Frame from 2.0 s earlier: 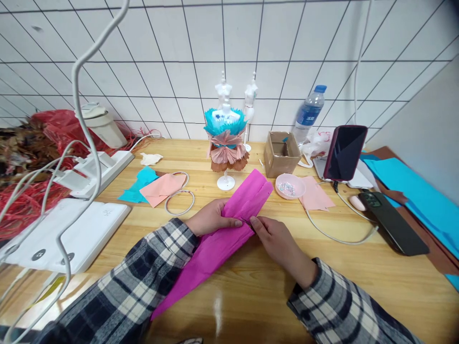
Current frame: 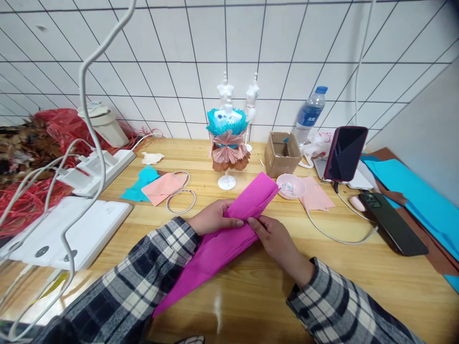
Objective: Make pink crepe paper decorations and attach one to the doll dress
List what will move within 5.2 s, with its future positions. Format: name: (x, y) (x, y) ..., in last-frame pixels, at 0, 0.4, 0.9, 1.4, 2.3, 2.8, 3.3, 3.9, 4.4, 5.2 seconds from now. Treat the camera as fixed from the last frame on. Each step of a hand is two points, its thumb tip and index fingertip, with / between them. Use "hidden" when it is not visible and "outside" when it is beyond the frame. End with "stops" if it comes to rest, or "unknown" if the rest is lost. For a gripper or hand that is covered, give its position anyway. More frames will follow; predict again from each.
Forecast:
right hand: (248, 218)/(249, 232) (250, 217)/(253, 234) (254, 219)/(255, 235) (251, 220)/(250, 232) (246, 222)/(244, 227) (248, 219)/(249, 230) (248, 220)/(250, 234) (244, 217)/(244, 226) (244, 218)/(240, 220) (245, 218)/(243, 225)

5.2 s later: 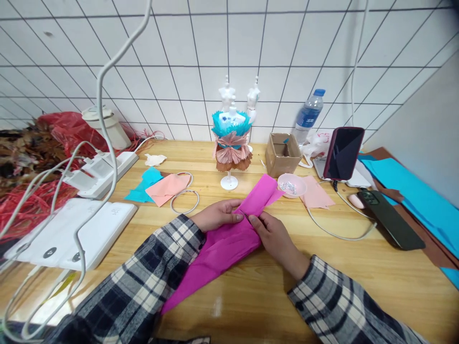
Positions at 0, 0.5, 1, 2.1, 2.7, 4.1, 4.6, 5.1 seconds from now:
long magenta crepe paper strip: (219, 247) (221, 250) (218, 254) (216, 254) (215, 254) (423, 177) stops
small magenta crepe paper piece: hidden hidden hidden (263, 195) (253, 199) (241, 211) stops
black thread snips: hidden hidden hidden hidden (273, 215) (269, 219) (269, 205) (265, 209)
left hand: (248, 221)/(258, 209) (250, 221)/(260, 207) (251, 223)/(263, 207) (249, 222)/(257, 205) (241, 239)/(249, 221) (232, 219)/(239, 207) (232, 224)/(236, 201) (234, 221)/(234, 191)
right hand: (249, 216)/(247, 224) (248, 214)/(245, 220) (247, 215)/(244, 219) (252, 214)/(249, 222) (268, 217)/(267, 214) (349, 213)/(345, 202) (271, 206)/(267, 211) (259, 210)/(256, 211)

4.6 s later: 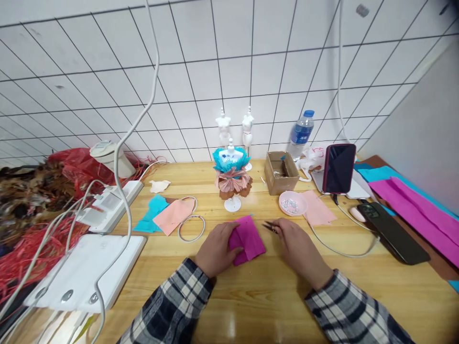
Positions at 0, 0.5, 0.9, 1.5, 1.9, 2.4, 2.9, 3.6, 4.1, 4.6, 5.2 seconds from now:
small magenta crepe paper piece: (247, 239) (247, 238) (248, 255) (257, 257) (243, 255) (244, 255) (244, 252) (246, 254) stops
black thread snips: (273, 228) (270, 233) (276, 243) (291, 223) (291, 230) (276, 257) (277, 252) (270, 255) (271, 253) (275, 254) (272, 245)
left hand: (240, 249)/(241, 225) (241, 245)/(238, 216) (250, 244)/(247, 215) (258, 278)/(255, 259) (249, 252)/(247, 250) (249, 248)/(246, 236) (248, 243)/(244, 235) (249, 244)/(246, 235) (249, 254)/(246, 231) (249, 256)/(248, 234) (253, 257)/(251, 235)
right hand: (276, 229)/(272, 233) (264, 234)/(262, 234) (264, 245)/(263, 246) (282, 228)/(281, 225) (289, 219)/(281, 229) (273, 246)/(278, 266) (274, 244)/(279, 259) (268, 248)/(270, 257) (271, 247)/(274, 257) (273, 245)/(279, 259) (263, 249)/(267, 245)

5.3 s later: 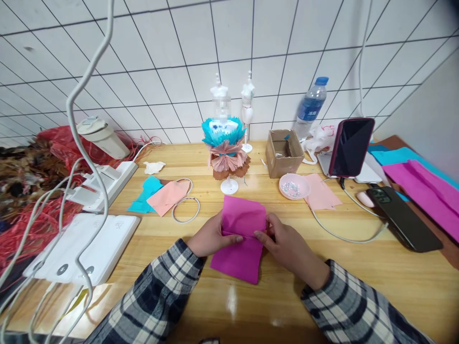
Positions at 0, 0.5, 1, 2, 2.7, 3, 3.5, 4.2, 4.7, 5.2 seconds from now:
left hand: (246, 240)/(245, 217) (246, 240)/(245, 217) (246, 239)/(245, 216) (245, 237)/(242, 211) (246, 238)/(243, 212) (246, 240)/(244, 211) (247, 242)/(246, 215) (240, 222)/(245, 229) stops
right hand: (257, 232)/(262, 229) (256, 233)/(263, 232) (257, 233)/(264, 233) (260, 230)/(267, 233) (261, 230)/(270, 235) (259, 231)/(265, 232) (256, 232)/(262, 231) stops

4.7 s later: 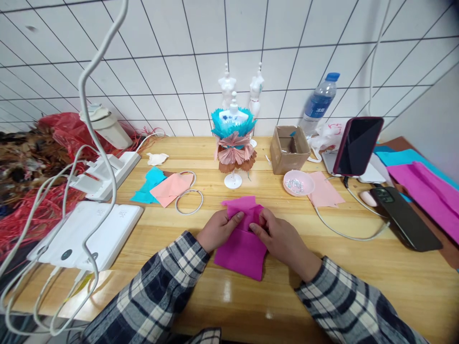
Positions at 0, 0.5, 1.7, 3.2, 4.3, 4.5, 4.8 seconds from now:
small magenta crepe paper piece: (243, 237) (244, 234) (246, 237) (250, 236) (251, 233) stops
left hand: (244, 213)/(246, 223) (245, 214)/(245, 223) (248, 216)/(251, 223) (251, 234)/(243, 196) (251, 233)/(239, 192) stops
right hand: (255, 224)/(263, 227) (257, 224)/(265, 228) (256, 227)/(265, 230) (261, 224)/(270, 231) (256, 225)/(265, 229) (262, 222)/(270, 228) (264, 226)/(270, 229)

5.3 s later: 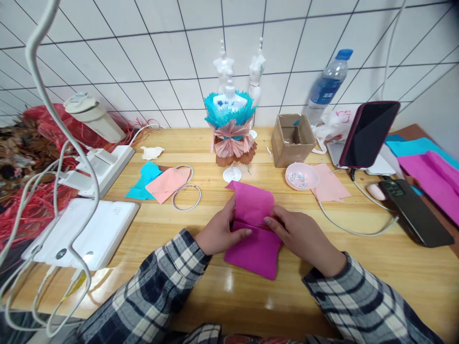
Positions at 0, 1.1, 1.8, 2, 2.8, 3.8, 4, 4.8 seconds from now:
left hand: (254, 232)/(250, 195) (250, 216)/(254, 202) (256, 224)/(253, 202) (256, 226)/(251, 201) (259, 231)/(252, 203) (260, 233)/(257, 212) (260, 233)/(258, 213) (259, 233)/(253, 215)
right hand: (265, 220)/(271, 225) (256, 222)/(263, 226) (260, 215)/(267, 219) (259, 217)/(265, 221) (257, 219)/(262, 223) (254, 223)/(261, 223) stops

